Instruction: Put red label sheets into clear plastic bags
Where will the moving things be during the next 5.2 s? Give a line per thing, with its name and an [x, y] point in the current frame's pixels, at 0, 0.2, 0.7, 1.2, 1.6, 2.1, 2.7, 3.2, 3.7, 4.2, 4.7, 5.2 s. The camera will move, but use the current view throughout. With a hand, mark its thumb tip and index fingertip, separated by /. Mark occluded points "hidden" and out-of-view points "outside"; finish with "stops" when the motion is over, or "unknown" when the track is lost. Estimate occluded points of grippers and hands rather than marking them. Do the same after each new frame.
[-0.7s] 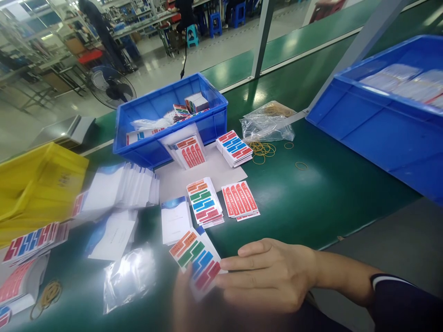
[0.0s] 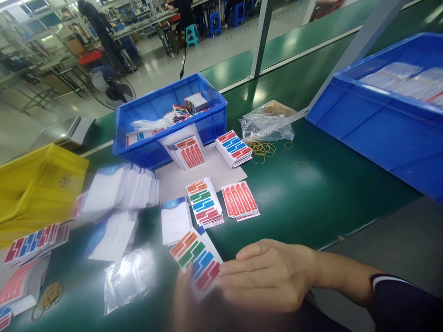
multicolour label sheet with booklet: [197, 262] [197, 262] [206, 263] [213, 262] [215, 262] [213, 262] [204, 268] [196, 256] [197, 250] [199, 261] stops
red label sheet: [239, 198] [239, 198] [236, 200] [238, 198] [244, 197] [215, 273] [204, 270] [195, 259] [197, 259] [200, 272] stops
clear plastic bag: hidden hidden hidden hidden hidden hidden hidden [126, 276] [126, 278] [145, 271] [185, 258] [190, 267]
right hand: [249, 308]/[224, 294] [250, 305]/[226, 289] [240, 215]/[231, 189] [239, 189]/[240, 182] [250, 180]/[244, 181] [216, 245]/[217, 249] [206, 267]/[201, 266] [204, 255]/[204, 256] [207, 248]/[207, 220] [201, 266]/[199, 266] [206, 263]/[209, 277] [206, 268]/[213, 282]

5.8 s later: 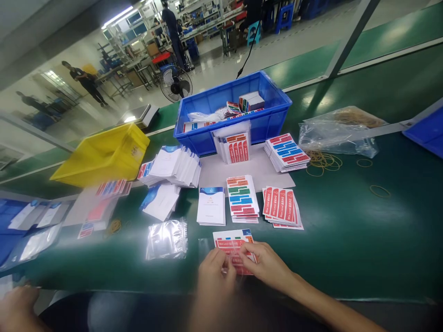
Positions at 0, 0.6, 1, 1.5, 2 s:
multicolour label sheet with booklet: [235, 247] [274, 246] [280, 264] [283, 271] [268, 257]
red label sheet: [235, 256] [272, 255] [279, 272] [281, 279] [267, 265]
clear plastic bag: [216, 253] [221, 245] [224, 252] [225, 254] [222, 244]
left hand: [225, 259]/[229, 271] [230, 249]/[234, 261] [242, 253]/[246, 264] [247, 256]/[252, 268] [245, 254]/[249, 263]
right hand: [242, 252]/[242, 262] [279, 256]/[268, 248] [282, 266]/[274, 267] [285, 272]/[275, 271] [272, 263]/[261, 258]

